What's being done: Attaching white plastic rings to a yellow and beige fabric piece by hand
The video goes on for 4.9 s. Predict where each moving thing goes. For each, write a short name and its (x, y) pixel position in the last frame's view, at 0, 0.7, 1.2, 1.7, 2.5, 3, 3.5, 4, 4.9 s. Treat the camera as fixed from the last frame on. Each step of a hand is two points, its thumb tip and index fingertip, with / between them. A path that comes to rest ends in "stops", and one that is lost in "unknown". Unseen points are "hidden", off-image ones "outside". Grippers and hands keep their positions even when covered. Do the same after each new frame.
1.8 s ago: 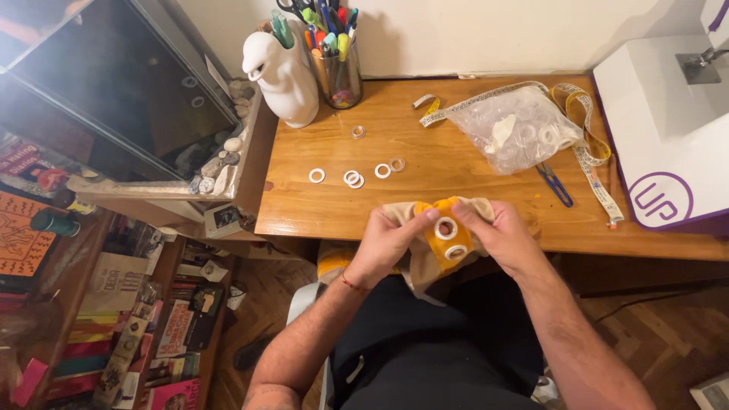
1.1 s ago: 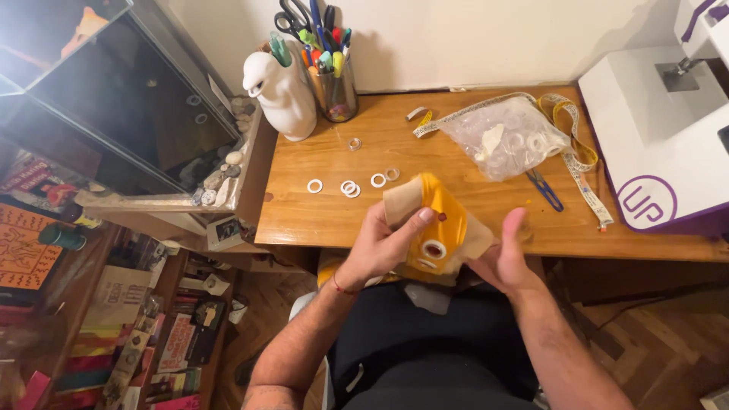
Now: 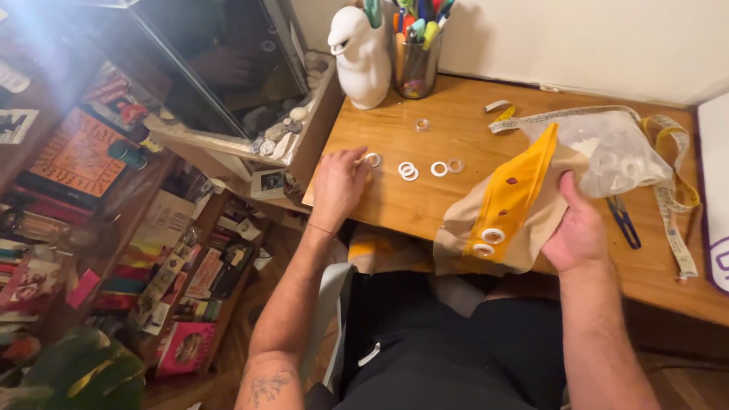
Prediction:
yellow and beige fabric piece: (509, 205) (519, 201) (511, 204) (515, 195) (514, 201) (474, 200) (446, 194) (453, 207) (479, 212)
clear plastic ring: (456, 166) (456, 163) hidden hidden (543, 217) (491, 206) (450, 198) (455, 191) (482, 204)
left hand: (367, 163)/(365, 151) (460, 171)/(456, 160) (493, 220)/(490, 215) (439, 182)/(487, 202) (529, 186)/(524, 217) (497, 205)/(484, 214) (437, 186)/(452, 198) (440, 190)/(453, 193) (473, 201)/(478, 198)
right hand: (564, 173)/(533, 162) (580, 172)/(553, 152) (567, 157)/(554, 160) (573, 146)/(565, 153) (547, 144)/(535, 158) (499, 141)/(501, 161) (460, 127)/(454, 144) (478, 147)/(468, 155) (502, 153)/(502, 175)

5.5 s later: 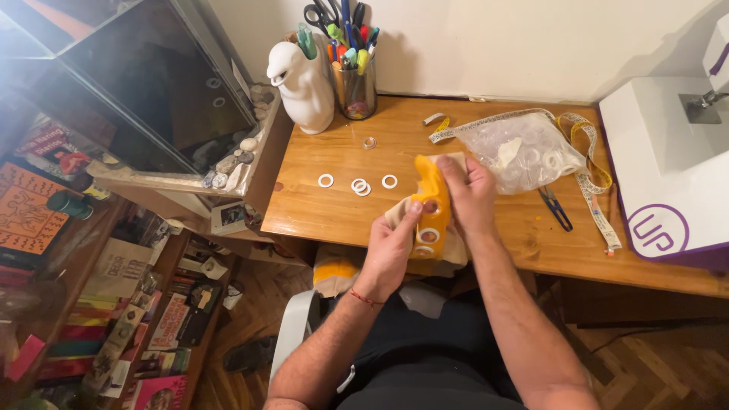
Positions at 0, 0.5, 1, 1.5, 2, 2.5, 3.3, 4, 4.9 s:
yellow and beige fabric piece: (432, 212) (436, 206) (427, 226) (439, 226) (438, 224) (444, 221) stops
white plastic ring: (326, 180) (326, 180) (326, 180) (326, 180) (333, 183) (434, 200) (440, 209) (433, 202) (439, 202)
left hand: (421, 199)/(430, 201) (436, 205)/(437, 210) (421, 197)/(421, 208) (424, 215)/(407, 209) (333, 182)/(327, 179) (428, 214)/(435, 205) (441, 212)/(427, 201) (429, 202)/(429, 202) (433, 201)/(441, 200)
right hand: (438, 157)/(444, 178) (455, 148)/(455, 154) (478, 167)/(469, 204) (469, 194)/(468, 204) (462, 192)/(459, 194) (447, 204)/(448, 199) (444, 214)/(454, 194) (432, 207)/(437, 195) (441, 207)/(443, 190)

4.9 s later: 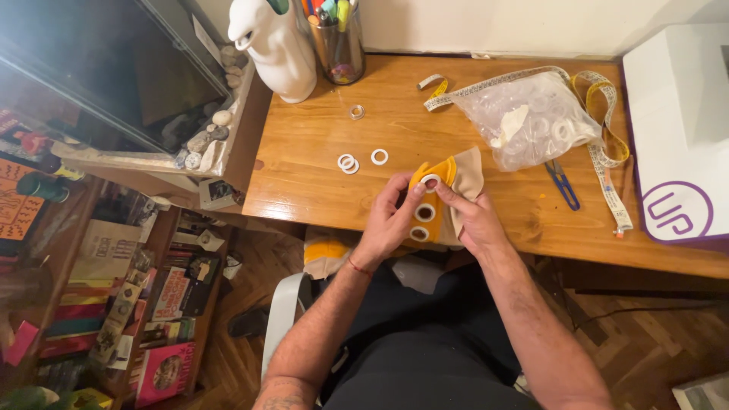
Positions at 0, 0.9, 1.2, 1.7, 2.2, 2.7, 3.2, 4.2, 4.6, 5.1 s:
left hand: (422, 183)/(432, 181) (427, 188)/(425, 185) (423, 190)/(419, 187) (422, 188)/(420, 184) (424, 189)/(421, 189) (420, 188)/(419, 191) (420, 186)/(421, 187) (422, 181)/(426, 177) stops
right hand: (433, 186)/(436, 166) (435, 177)/(438, 169) (431, 181)/(432, 176) (431, 182)/(433, 178) (432, 182)/(433, 180) (428, 182)/(429, 182) (427, 184)/(429, 180) (425, 183)/(429, 171) (436, 177)/(436, 168) (432, 179)/(430, 178)

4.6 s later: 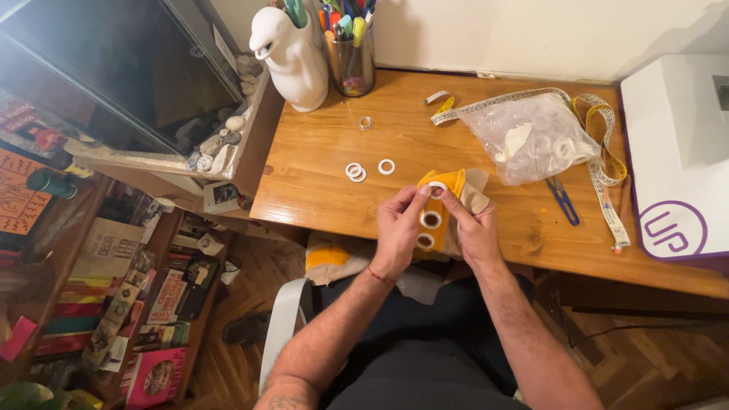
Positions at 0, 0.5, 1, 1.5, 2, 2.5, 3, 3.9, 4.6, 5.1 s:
yellow and beige fabric piece: (440, 214) (438, 213) (440, 211) (443, 212) (441, 216) (436, 218) (436, 222) (438, 227) stops
white plastic ring: (436, 190) (435, 189) (436, 194) (443, 192) (438, 190) (433, 192) (435, 199) (430, 207) (432, 216) (433, 222)
left hand: (428, 185)/(437, 186) (427, 183)/(431, 184) (426, 185)/(433, 186) (436, 187)/(443, 189) (433, 197)/(432, 196) (430, 196)/(426, 195) (427, 204)/(423, 199) (426, 210)/(424, 209) (425, 216)/(422, 222) (427, 223)/(423, 225)
right hand: (440, 189)/(440, 181) (437, 191)/(434, 190) (439, 190)/(436, 192) (445, 186)/(445, 192) (439, 185)/(437, 190) (424, 196)/(427, 190) (435, 199)/(435, 197) (434, 212)/(443, 208) (438, 219)/(439, 208) (435, 223)/(440, 214)

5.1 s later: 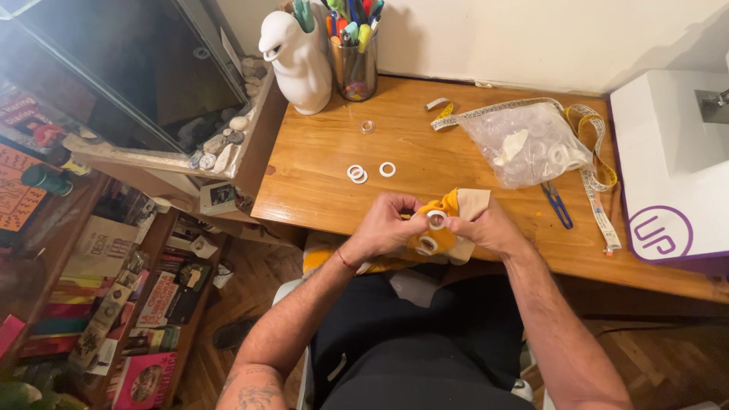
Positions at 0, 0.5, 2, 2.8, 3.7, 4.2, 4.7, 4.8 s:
yellow and beige fabric piece: (442, 229) (442, 232) (443, 228) (441, 224) (444, 229) (445, 229) (433, 214) (432, 212)
white plastic ring: (436, 220) (436, 226) (434, 216) (432, 213) (433, 219) (436, 221) (433, 199) (435, 198)
left hand: (430, 220)/(426, 223) (430, 226)/(426, 224) (434, 208)/(435, 210) (427, 202)/(430, 211) (433, 208)/(427, 219) (434, 207)/(429, 220) (430, 187)/(424, 192) (430, 187)/(424, 190)
right hand: (437, 221)/(443, 211) (439, 231)/(447, 224) (431, 212)/(428, 207) (435, 200)/(434, 202) (434, 225)/(435, 203) (436, 211)/(437, 206) (458, 213)/(469, 206) (454, 210)/(470, 207)

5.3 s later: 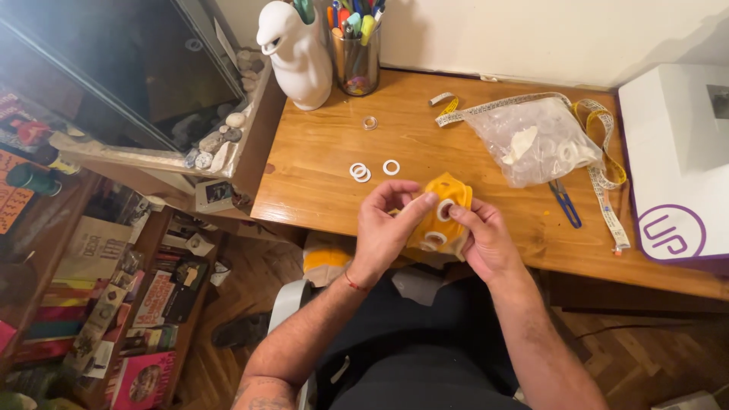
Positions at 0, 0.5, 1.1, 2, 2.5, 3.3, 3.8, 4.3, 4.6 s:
yellow and beige fabric piece: (441, 220) (438, 226) (435, 228) (430, 240) (430, 248) (428, 252) (433, 213) (456, 204) (472, 205)
white plastic ring: (447, 210) (439, 212) (438, 224) (437, 239) (435, 247) (430, 265) (440, 233) (452, 223) (466, 224)
left hand: (437, 200)/(421, 190) (443, 217)/(428, 229) (436, 226)/(427, 235) (438, 235)/(430, 244) (427, 246)/(419, 251) (435, 255)/(425, 259) (443, 234)/(437, 204) (372, 173)/(370, 156) (363, 178)/(352, 159)
right hand: (450, 209)/(446, 203) (441, 210)/(440, 206) (437, 216)/(435, 222) (437, 223)/(437, 236) (439, 244)/(440, 240) (424, 254)/(428, 254) (458, 198)/(444, 191) (480, 176)/(481, 159) (509, 168)/(503, 152)

